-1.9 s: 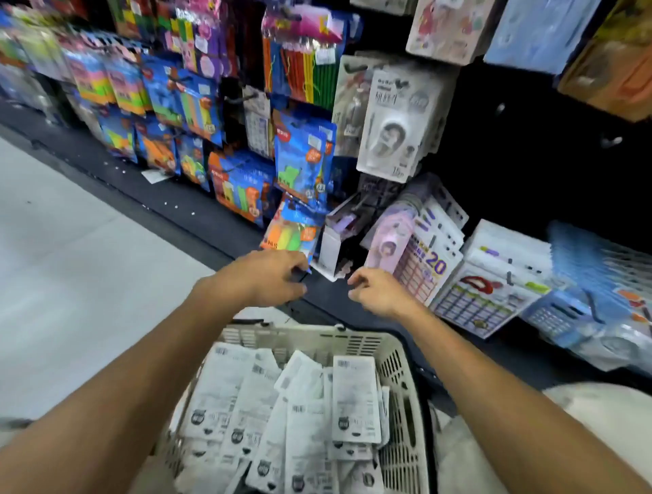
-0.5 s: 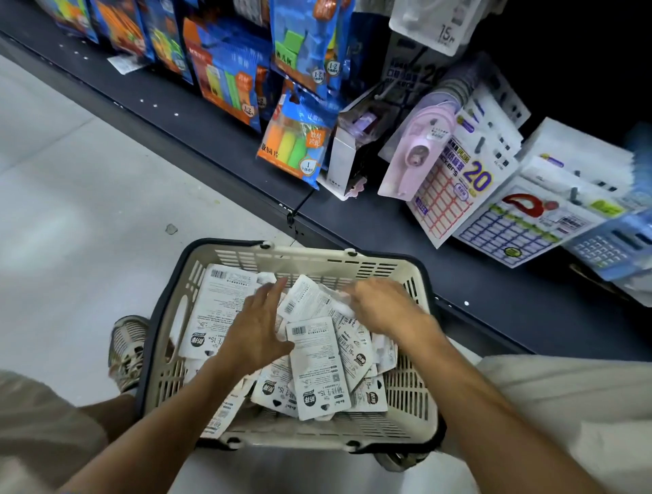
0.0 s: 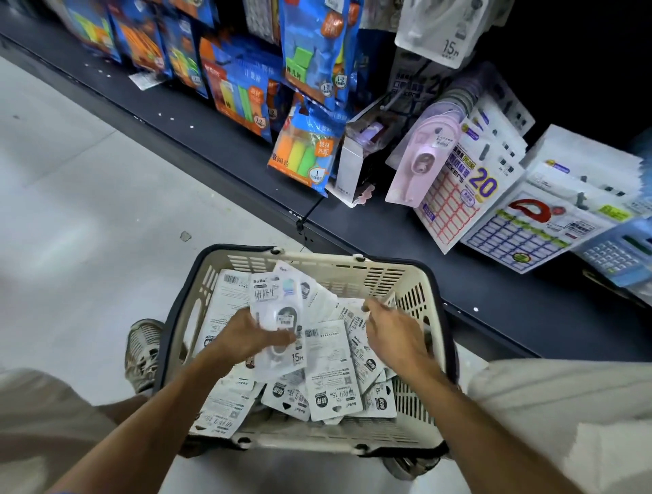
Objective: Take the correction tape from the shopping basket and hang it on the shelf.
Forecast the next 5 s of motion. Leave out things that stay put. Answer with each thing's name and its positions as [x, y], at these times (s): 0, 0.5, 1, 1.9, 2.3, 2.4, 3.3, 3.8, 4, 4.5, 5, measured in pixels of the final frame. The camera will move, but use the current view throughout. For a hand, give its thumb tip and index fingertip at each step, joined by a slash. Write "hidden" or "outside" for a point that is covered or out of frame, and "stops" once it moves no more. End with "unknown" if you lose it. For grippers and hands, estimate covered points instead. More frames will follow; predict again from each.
white correction tape pack: hidden hidden hidden hidden hidden hidden [346, 325] [337, 292] [388, 221] outside outside
white correction tape pack: hidden hidden hidden [300, 344] [299, 361] [297, 357] [267, 337] [294, 319] [326, 254] hidden hidden
white correction tape pack: hidden [308, 325] [288, 355] hidden hidden hidden hidden hidden hidden hidden hidden
white correction tape pack: [277, 321] [253, 324] [252, 373] hidden hidden hidden hidden hidden hidden hidden hidden
left hand: [297, 342]/[290, 327] [269, 344]/[253, 316] [290, 366]/[301, 347] [290, 342]/[274, 317] [293, 357]/[296, 332] [293, 350]/[297, 330] [285, 334]/[277, 321] [316, 297]/[310, 288] [339, 240]/[329, 212] outside outside
right hand: [375, 320]/[361, 302] [327, 333]/[320, 331] [309, 336]/[306, 350] [305, 338]/[300, 331] [291, 351]/[298, 339] [291, 343]/[302, 340] [341, 329]/[348, 321] [349, 290]/[344, 285] [359, 191]/[334, 208] outside outside

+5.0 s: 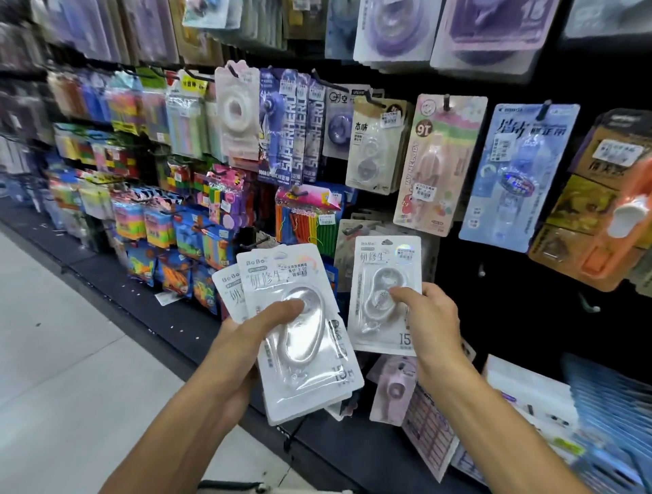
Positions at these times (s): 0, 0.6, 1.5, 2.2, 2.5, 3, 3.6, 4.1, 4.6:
white correction tape pack: [385, 294] [390, 276] [390, 276] hidden hidden hidden hidden hidden hidden
white correction tape pack: [301, 328] [316, 341] [318, 335] [389, 297] [386, 277] stops
white correction tape pack: hidden hidden hidden [297, 334] [299, 336] [351, 368] [477, 328] [471, 311] [471, 311]
white correction tape pack: hidden hidden hidden hidden hidden hidden [381, 340] [405, 328] [456, 328]
left hand: [303, 312]/[299, 294] [320, 322]/[315, 300] [319, 314]/[317, 301] [308, 314]/[300, 300] [314, 317]/[305, 301] [380, 350]/[364, 326] [394, 327]/[377, 303] [425, 318]/[399, 293] [406, 306]/[407, 298]
right hand: [390, 289]/[392, 286] [336, 314]/[332, 309] [328, 320]/[327, 313] [396, 298]/[398, 294] [395, 314]/[409, 284] [353, 375]/[359, 343] [483, 326]/[492, 318] [484, 332]/[509, 326] [480, 327]/[473, 327]

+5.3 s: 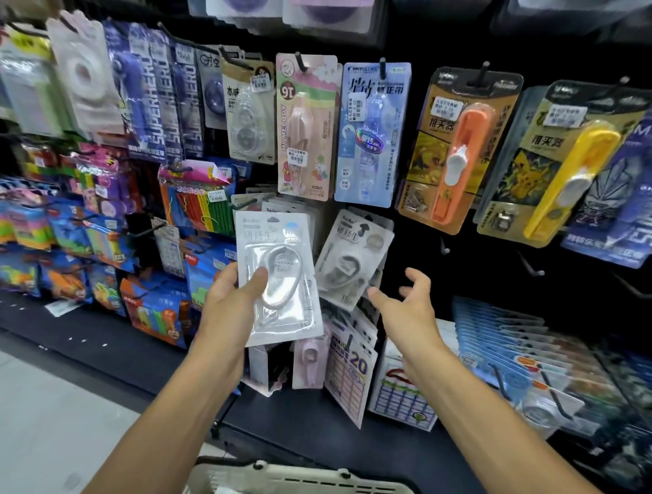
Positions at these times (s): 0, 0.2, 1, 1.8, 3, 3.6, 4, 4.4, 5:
white correction tape pack: [279, 277] [322, 283] [363, 285] [366, 245] [366, 245] [366, 245] [366, 245] hidden hidden
white correction tape pack: hidden hidden hidden outside outside outside [287, 359] [333, 285] [366, 260]
white correction tape pack: hidden hidden hidden outside outside outside [242, 328] [221, 288] [280, 294]
white correction tape pack: hidden hidden hidden hidden hidden outside [257, 352] [286, 347] [289, 367]
left hand: [263, 268]/[270, 254] [304, 272]/[316, 261] [291, 301]/[277, 245] outside/[237, 493] outside outside [227, 332]/[216, 294] [254, 288]/[249, 270] [301, 296]/[284, 271]
right hand: [365, 279]/[391, 261] [330, 294]/[332, 281] [364, 290]/[366, 288] outside/[300, 491] outside [301, 488]/outside [296, 371]/[282, 336] [332, 291]/[336, 271] [344, 304]/[358, 285]

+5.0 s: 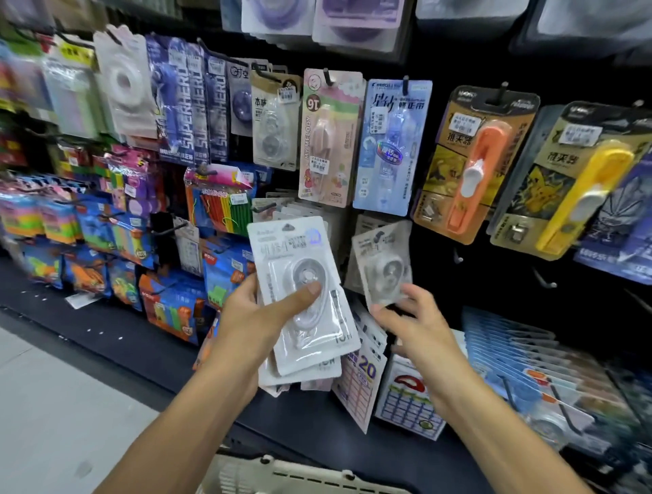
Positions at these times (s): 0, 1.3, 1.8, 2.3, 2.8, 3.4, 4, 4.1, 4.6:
white correction tape pack: [303, 293] [382, 236] [382, 236] hidden hidden hidden hidden hidden hidden
white correction tape pack: [301, 367] [351, 297] [378, 294] [356, 311] stops
left hand: [321, 296]/[303, 272] [308, 289]/[303, 270] [302, 290]/[299, 267] outside/[254, 474] outside outside outside outside outside
right hand: [360, 307]/[373, 289] [366, 303]/[368, 294] [402, 302]/[412, 289] outside/[310, 487] outside outside outside outside outside

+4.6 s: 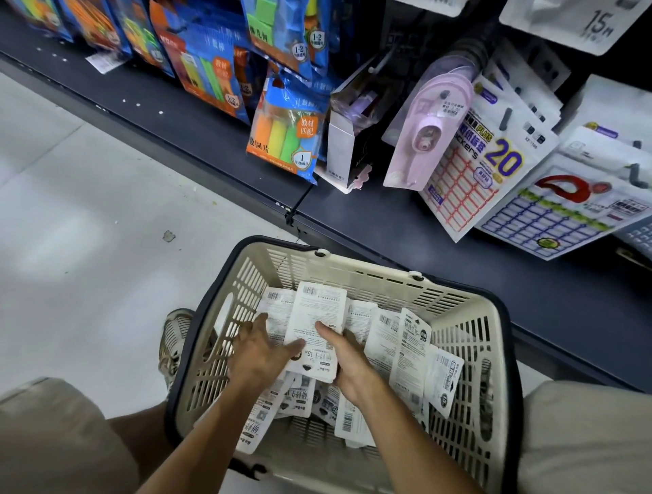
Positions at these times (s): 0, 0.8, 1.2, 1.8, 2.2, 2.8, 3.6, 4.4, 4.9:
white correction tape pack: [315, 331] [351, 339] [351, 350] [386, 345] [336, 291] hidden outside outside outside
white correction tape pack: hidden [313, 363] [313, 394] [348, 375] [479, 185] hidden hidden hidden outside
white correction tape pack: hidden hidden hidden [364, 418] hidden hidden [446, 253] [399, 203] [437, 238]
left hand: [304, 342]/[268, 319] [322, 327]/[329, 328] [319, 357]/[336, 338] [276, 374]/[296, 345] [306, 256]/[327, 271] unknown
right hand: [314, 325]/[318, 327] [339, 344]/[335, 335] [343, 354]/[338, 342] [374, 357]/[371, 339] [365, 316]/[348, 175] unknown

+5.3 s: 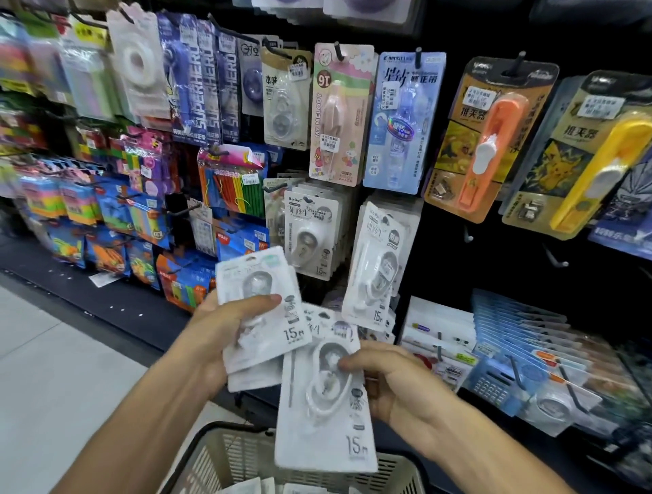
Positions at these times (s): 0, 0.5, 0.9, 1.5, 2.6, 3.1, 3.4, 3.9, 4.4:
white correction tape pack: [326, 392] [379, 279] [384, 270] [405, 231] hidden hidden hidden hidden hidden
white correction tape pack: [261, 308] [251, 286] [280, 285] [352, 266] [388, 211] [388, 211] hidden hidden hidden
white correction tape pack: [255, 375] [271, 356] [291, 363] [305, 316] [371, 283] [382, 273] [389, 249] [398, 242] [398, 242]
left hand: [284, 305]/[271, 286] [276, 285]/[248, 256] [312, 296]/[275, 255] [325, 318]/[305, 256] [298, 272]/[283, 242] [294, 276]/[287, 252] [289, 275]/[285, 252] [291, 353]/[294, 332] outside
right hand: [336, 378]/[332, 364] [385, 265]/[393, 250] [397, 251]/[412, 259] [362, 263]/[364, 259] [379, 261]/[385, 257] [389, 254]/[396, 256] [393, 235]/[402, 249] [372, 339]/[379, 329] outside

